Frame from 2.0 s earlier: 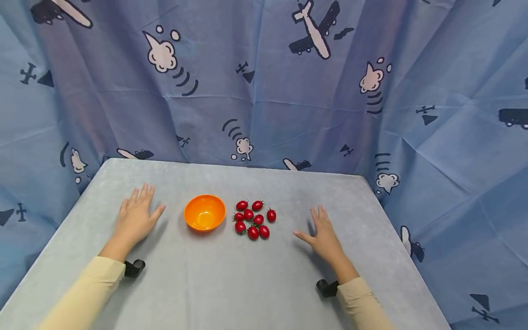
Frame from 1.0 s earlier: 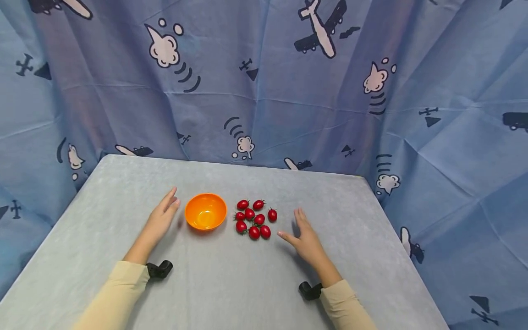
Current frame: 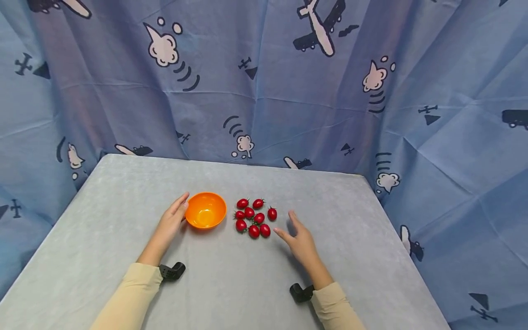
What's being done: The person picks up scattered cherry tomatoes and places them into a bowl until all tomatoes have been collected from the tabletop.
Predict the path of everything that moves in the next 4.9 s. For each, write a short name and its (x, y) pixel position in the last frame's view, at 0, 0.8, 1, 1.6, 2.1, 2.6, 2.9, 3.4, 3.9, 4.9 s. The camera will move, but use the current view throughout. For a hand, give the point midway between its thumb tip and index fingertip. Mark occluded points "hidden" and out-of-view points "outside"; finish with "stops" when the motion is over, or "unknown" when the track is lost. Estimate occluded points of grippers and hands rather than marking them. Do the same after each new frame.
right hand: (291, 219) (288, 214) (289, 211) (286, 208) (282, 207) (281, 208) (280, 209) (279, 210) (279, 210) (277, 205)

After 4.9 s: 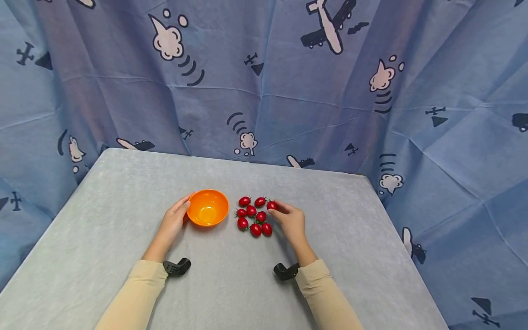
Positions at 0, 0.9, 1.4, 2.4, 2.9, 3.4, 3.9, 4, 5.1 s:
red cherry tomato: (271, 206) (254, 205) (241, 204) (223, 200) (217, 205) (213, 204) (205, 206) (204, 207) (200, 214)
right hand: (280, 204) (262, 202) (248, 202) (231, 199) (225, 203) (221, 203) (213, 205) (212, 205) (209, 213)

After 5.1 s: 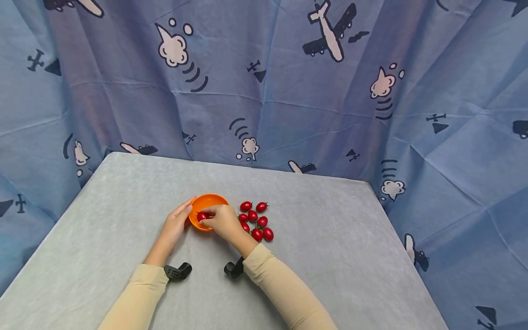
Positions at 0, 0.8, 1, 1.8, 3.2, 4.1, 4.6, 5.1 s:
right hand: (210, 216) (210, 218) (211, 216) (229, 213) (276, 220) (279, 229) stops

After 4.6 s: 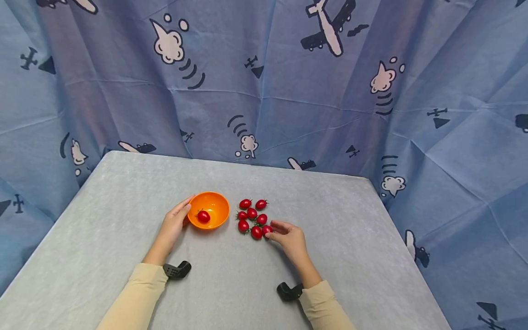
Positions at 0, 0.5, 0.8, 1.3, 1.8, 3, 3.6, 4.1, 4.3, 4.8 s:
red cherry tomato: (267, 231) (267, 231) (267, 231) (268, 230) (269, 226) (262, 219) (252, 216) (245, 211) (238, 210) (233, 210)
right hand: (277, 227) (275, 228) (274, 229) (276, 228) (277, 224) (270, 217) (260, 213) (252, 207) (246, 208) (240, 208)

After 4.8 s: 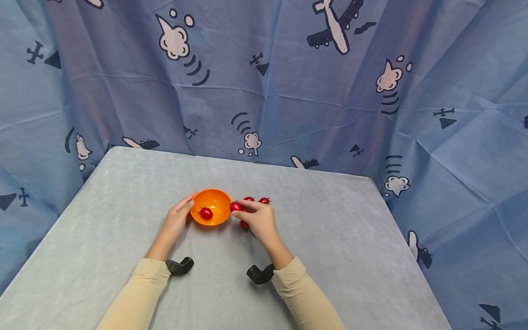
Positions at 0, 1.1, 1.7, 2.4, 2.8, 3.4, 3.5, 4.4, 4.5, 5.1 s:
red cherry tomato: (236, 208) (221, 201) (214, 198) (209, 197) (209, 196) (208, 200) stops
right hand: (243, 206) (229, 199) (222, 197) (217, 195) (216, 195) (215, 198) stops

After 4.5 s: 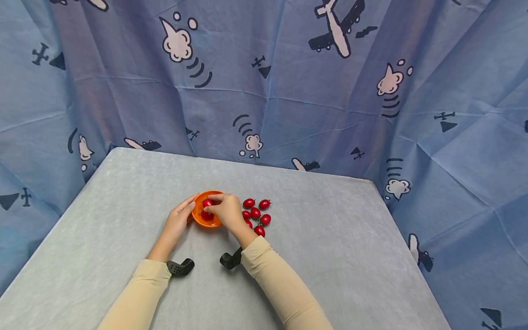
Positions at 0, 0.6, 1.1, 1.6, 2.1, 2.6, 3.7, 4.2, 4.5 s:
right hand: (215, 203) (216, 203) (217, 203) (217, 202) (227, 200) (242, 200) (268, 204) (276, 207) (278, 210)

